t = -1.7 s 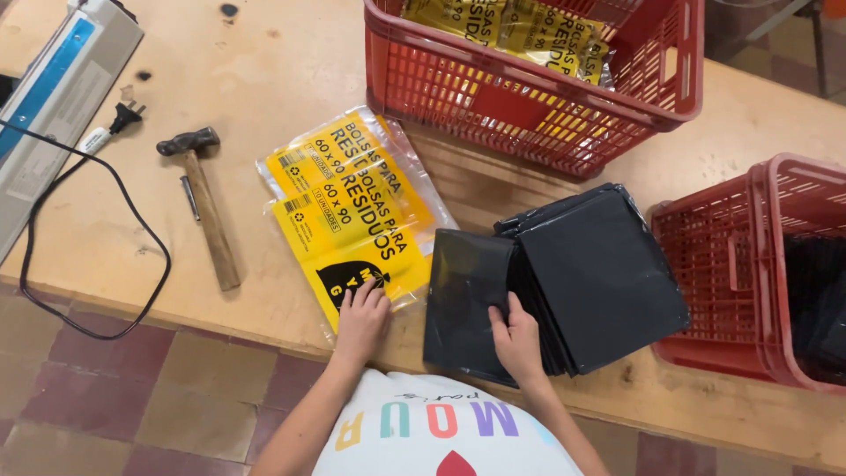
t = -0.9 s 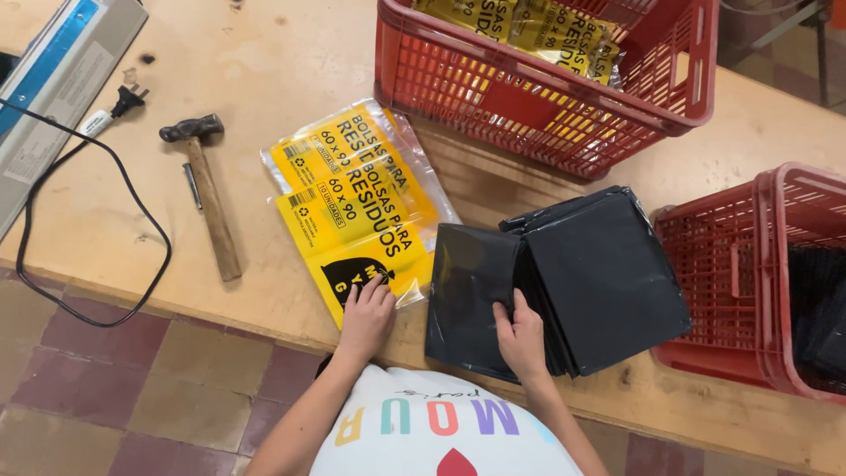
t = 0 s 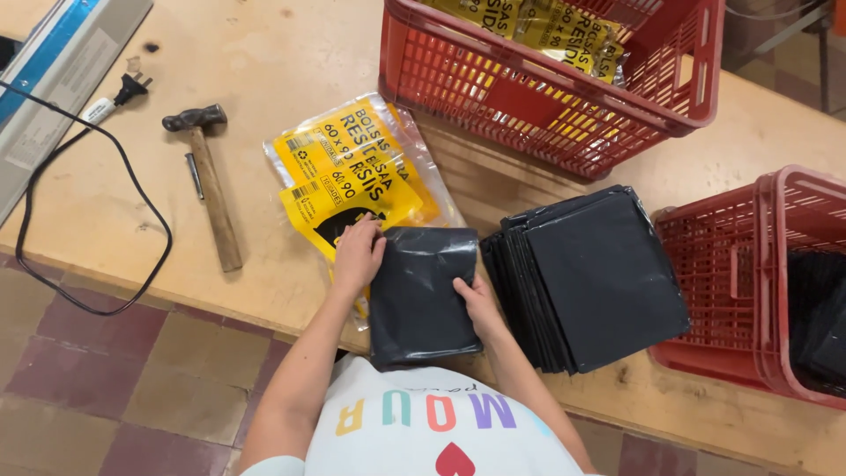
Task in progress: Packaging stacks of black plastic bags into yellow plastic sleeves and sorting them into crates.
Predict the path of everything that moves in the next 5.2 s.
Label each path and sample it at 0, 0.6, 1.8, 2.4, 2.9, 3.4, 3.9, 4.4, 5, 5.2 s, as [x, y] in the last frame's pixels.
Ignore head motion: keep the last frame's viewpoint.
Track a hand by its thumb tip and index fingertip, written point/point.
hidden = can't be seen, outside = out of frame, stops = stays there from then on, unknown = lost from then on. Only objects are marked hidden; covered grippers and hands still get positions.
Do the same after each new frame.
folded black plastic bag bundle: [423, 294] [399, 306] [418, 300] hidden hidden hidden hidden hidden hidden hidden
yellow printed plastic sleeve: [350, 218] [352, 208] [406, 274] [464, 132] [489, 11] stops
folded black plastic bag bundle: [605, 279] [605, 279] [605, 279] [605, 279] [606, 280] [476, 292] [465, 300] [455, 304] stops
yellow printed plastic sleeve: [341, 149] [341, 149] [341, 149] [341, 149] [341, 149] [341, 149] [363, 186] [357, 184] [365, 144] [365, 139]
left hand: [384, 239]/[381, 236] [386, 244]/[387, 240] [361, 328]/[360, 326] [460, 102]/[477, 93] [529, 178]/[527, 164] [459, 259]/[456, 243] [386, 265]/[383, 247] [384, 247]/[378, 239] [359, 166]/[363, 163] [378, 187]/[385, 184]
right hand: [453, 279]/[451, 267] [415, 260]/[422, 245] [463, 315]/[466, 326] [540, 300]/[547, 297] [560, 292]/[563, 287] [447, 320]/[452, 308] [502, 305]/[506, 291] [492, 309]/[497, 296] [489, 311]/[493, 288] [490, 310]/[490, 284]

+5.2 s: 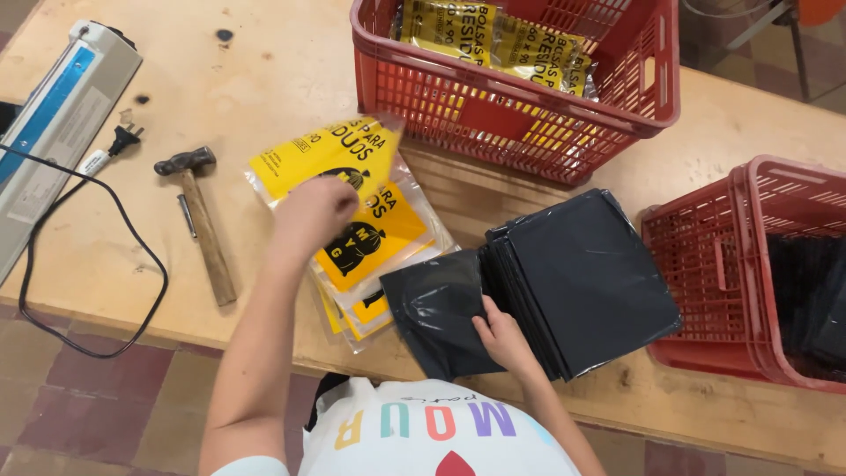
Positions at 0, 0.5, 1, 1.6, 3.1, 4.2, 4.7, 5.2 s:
folded black plastic bag bundle: [439, 315] [439, 302] [435, 309] [402, 311] [423, 325] [404, 315] [455, 283] hidden
yellow printed plastic sleeve: [328, 161] [309, 221] [308, 226] [323, 225] [412, 295] [399, 285] [419, 269] [552, 22]
left hand: [352, 207]/[359, 203] [367, 261]/[368, 259] [364, 259]/[359, 254] [367, 256]/[368, 252] [368, 239]/[344, 228] [340, 290]/[344, 300] [393, 281]/[418, 248] [629, 30]/[633, 17]
right hand: [474, 317]/[474, 292] [470, 297]/[472, 274] [463, 306]/[463, 278] [423, 290]/[416, 268] [479, 343]/[482, 346] [468, 305]/[468, 322] [525, 296]/[493, 302] [532, 302]/[547, 278]

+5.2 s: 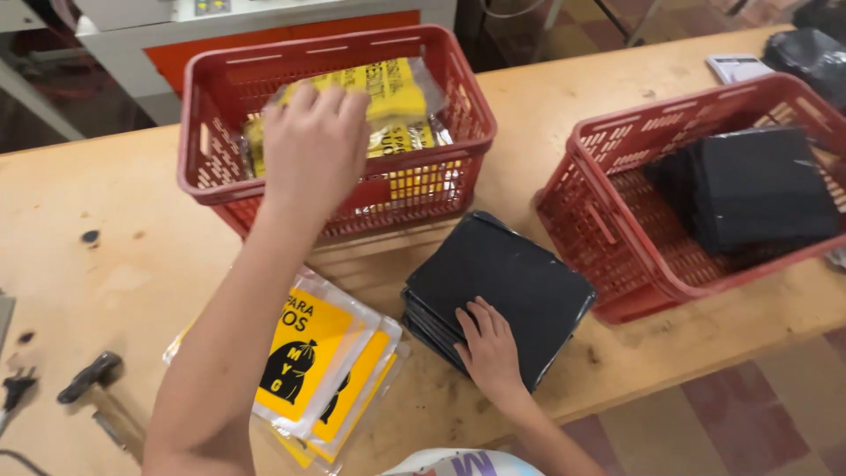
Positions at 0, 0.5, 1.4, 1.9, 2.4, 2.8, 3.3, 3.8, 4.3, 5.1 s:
yellow printed plastic sleeve: [364, 95] [383, 118] stops
folded black plastic bag bundle: [502, 294] [506, 289] [384, 405] [417, 382] [409, 376] [409, 378] [411, 379] [404, 370] [398, 376] [368, 380]
yellow printed plastic sleeve: [280, 346] [280, 346] [280, 346] [272, 329] [269, 340] [256, 341] [234, 366] [229, 358] [229, 363] [228, 350]
left hand: [363, 115]/[360, 105] [411, 338]/[405, 331] [342, 398]/[349, 382] [322, 376]/[314, 382] [312, 370]/[308, 380] [304, 357]/[300, 362] [274, 352]/[271, 355] [205, 335]/[203, 337] [295, 365]/[289, 351] [208, 311]/[210, 325]
right hand: [461, 339]/[459, 313] [478, 340]/[470, 318] [411, 372]/[399, 362] [433, 372]/[447, 368] [429, 381]/[440, 352] [435, 381]/[442, 351] [440, 372]/[429, 351] [431, 367]/[420, 346] [424, 371]/[411, 341] [376, 361]/[368, 356]

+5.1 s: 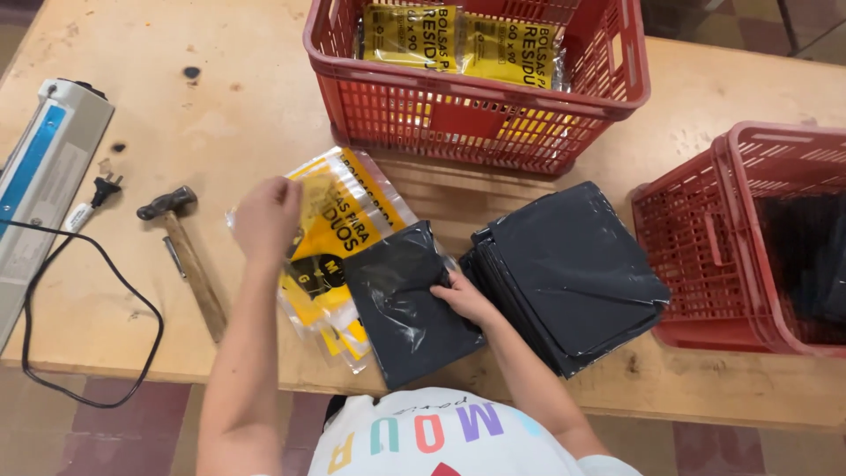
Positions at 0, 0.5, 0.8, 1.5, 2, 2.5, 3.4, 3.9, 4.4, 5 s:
folded black plastic bag bundle: [412, 304] [377, 264] [427, 306] [388, 318] [351, 319] [341, 319] [304, 300] [268, 282] [279, 296] hidden
yellow printed plastic sleeve: [317, 225] [255, 193] [296, 221] [292, 227] [283, 222] [290, 222] [331, 268] [296, 260] [295, 252] [478, 46]
left hand: [297, 183]/[293, 197] [315, 198]/[314, 196] [365, 238]/[363, 224] [317, 268]/[315, 262] [318, 266]/[316, 262] [327, 243]/[326, 232] [296, 339]/[297, 349] [284, 325]/[240, 270] [236, 333]/[236, 327] [303, 325]/[302, 320]
right hand: [426, 290]/[420, 282] [399, 255]/[395, 241] [452, 293]/[446, 282] [416, 309]/[417, 305] [371, 303]/[367, 287] [351, 246]/[364, 230] [383, 266]/[387, 267] [357, 267]/[357, 264] [324, 251]/[326, 256] [507, 172]/[514, 166]

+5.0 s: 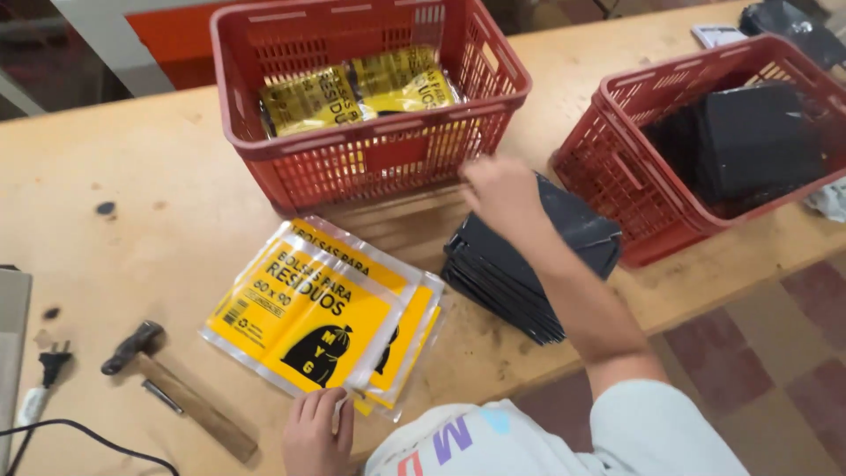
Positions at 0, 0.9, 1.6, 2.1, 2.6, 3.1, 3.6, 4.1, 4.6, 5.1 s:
folded black plastic bag bundle: [562, 238] [420, 325] [423, 305] [424, 321] [390, 323] [390, 319] [387, 318] [391, 320] [389, 333] [392, 333]
yellow printed plastic sleeve: [307, 311] [307, 311] [307, 311] [286, 310] stops
left hand: [347, 399]/[343, 395] [343, 340]/[361, 343] [352, 370]/[340, 352] [352, 332]/[350, 331] [376, 370]/[342, 340] [342, 367]/[332, 345] [345, 382]/[334, 359] [350, 386]/[356, 366] [349, 405]/[352, 396] [355, 421]/[352, 421]
right hand: [467, 185]/[472, 178] [412, 375]/[405, 380] [452, 290]/[446, 277] [462, 299]/[459, 295] [422, 319]/[424, 319] [428, 319]/[432, 311] [409, 395]/[399, 362] [397, 382]/[404, 369] [395, 332]/[386, 302] [433, 383]/[418, 357]

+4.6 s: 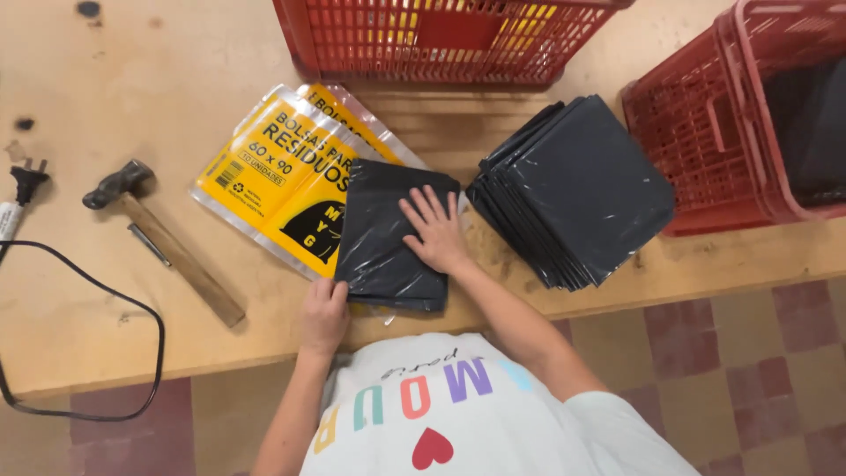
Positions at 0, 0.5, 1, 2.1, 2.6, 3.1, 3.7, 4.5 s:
folded black plastic bag bundle: [397, 235] [400, 237] [407, 244] [438, 252] [446, 253] [431, 260] [411, 264] [374, 271]
left hand: [337, 295]/[343, 287] [342, 311]/[339, 311] [383, 220]/[365, 187] [369, 242]/[355, 231] [369, 240]/[354, 232] [347, 221]/[351, 224] [353, 215]/[344, 211] [348, 204]/[346, 197]
right hand: [401, 235]/[398, 201] [428, 294]/[419, 267] [426, 292]/[423, 277] [455, 248]/[468, 247] [476, 256]/[473, 245] [462, 261]/[460, 256] [437, 267]/[439, 265] [381, 222]/[377, 199]

